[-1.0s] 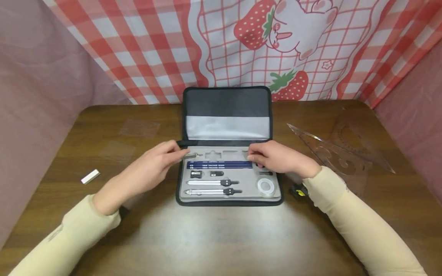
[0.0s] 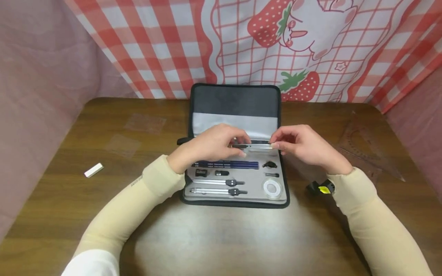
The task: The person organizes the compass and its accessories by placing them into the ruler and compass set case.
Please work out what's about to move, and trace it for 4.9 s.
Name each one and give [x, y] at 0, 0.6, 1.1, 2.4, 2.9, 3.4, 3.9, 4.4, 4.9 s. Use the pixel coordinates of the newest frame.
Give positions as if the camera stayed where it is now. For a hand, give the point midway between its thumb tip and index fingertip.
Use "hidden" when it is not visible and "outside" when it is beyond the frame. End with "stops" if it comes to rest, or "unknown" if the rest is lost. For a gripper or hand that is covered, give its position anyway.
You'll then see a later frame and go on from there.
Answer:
left hand: [252, 150] [238, 153] [238, 163] [241, 164] stops
right hand: [274, 146] [276, 147] [273, 150] [280, 153] stops

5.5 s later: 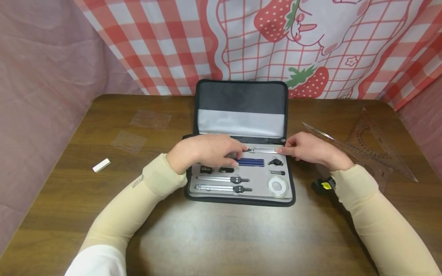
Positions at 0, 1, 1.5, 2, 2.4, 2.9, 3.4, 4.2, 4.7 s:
white eraser: [102, 165] [101, 166] [101, 166] [103, 166] [109, 163] [164, 151] [225, 149] [227, 152] [223, 152]
left hand: [240, 164] [167, 142] [110, 168] [111, 168] [116, 164] [169, 154] [229, 150] [230, 152] [198, 126]

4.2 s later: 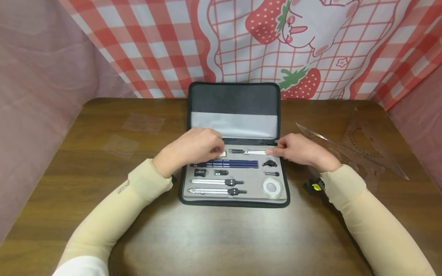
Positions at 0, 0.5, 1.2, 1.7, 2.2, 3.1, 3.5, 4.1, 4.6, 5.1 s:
small clear plastic stencil: [120, 146] [122, 146] [124, 148] [124, 145] [120, 143] [128, 134] [174, 107] [207, 102] [205, 109] [208, 120]
left hand: [224, 154] [191, 128] [119, 141] [117, 143] [116, 140] [126, 132] [177, 101] [203, 104] [203, 112] [205, 120]
right hand: [280, 154] [280, 146] [265, 110] [259, 119] [257, 124] stops

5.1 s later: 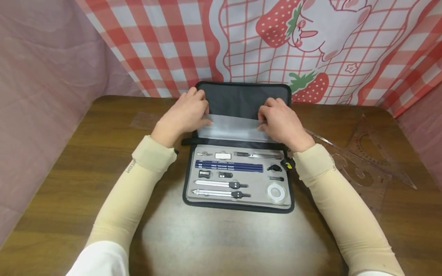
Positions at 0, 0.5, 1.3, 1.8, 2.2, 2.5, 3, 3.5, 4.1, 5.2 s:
clear rectangular stencil with cutouts: [144, 120] [144, 120] [156, 124] [156, 121] [192, 86] [213, 97] [212, 102] [212, 101] [208, 107] [205, 108]
left hand: [212, 121] [211, 112] [153, 115] [161, 116] [193, 89] [215, 96] [213, 93] [217, 93] [213, 102] [210, 96]
right hand: [265, 125] [265, 125] [268, 124] [268, 124] [268, 124] [269, 120] [264, 123] [265, 124] [265, 123] [276, 111]

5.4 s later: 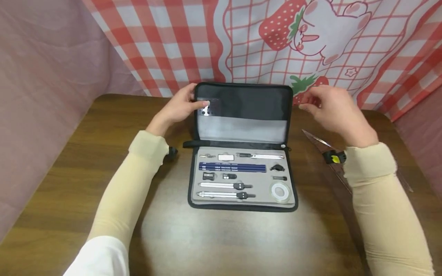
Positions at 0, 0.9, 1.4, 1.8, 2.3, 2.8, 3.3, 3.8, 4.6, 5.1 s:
clear set square with curve cutouts: [345, 167] [352, 170] [359, 163] [350, 132] [275, 95] [250, 93] [239, 92] [229, 91] [229, 99] [228, 101]
right hand: [305, 109] [337, 159] [343, 147] [346, 103] [299, 72] [274, 74] [274, 77] [258, 86] [280, 99] [274, 108]

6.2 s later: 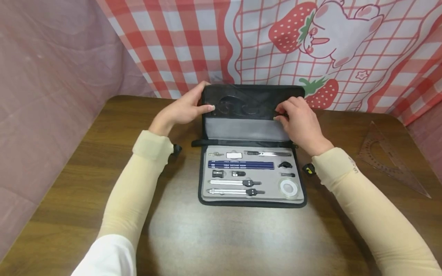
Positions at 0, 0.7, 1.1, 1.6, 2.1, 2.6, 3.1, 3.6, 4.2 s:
clear set square with curve cutouts: [236, 105] [236, 111] [235, 115] [233, 121] stops
right hand: [282, 114] [268, 118] [257, 118] [254, 122] [293, 115] [377, 134] [373, 140] [365, 143] unknown

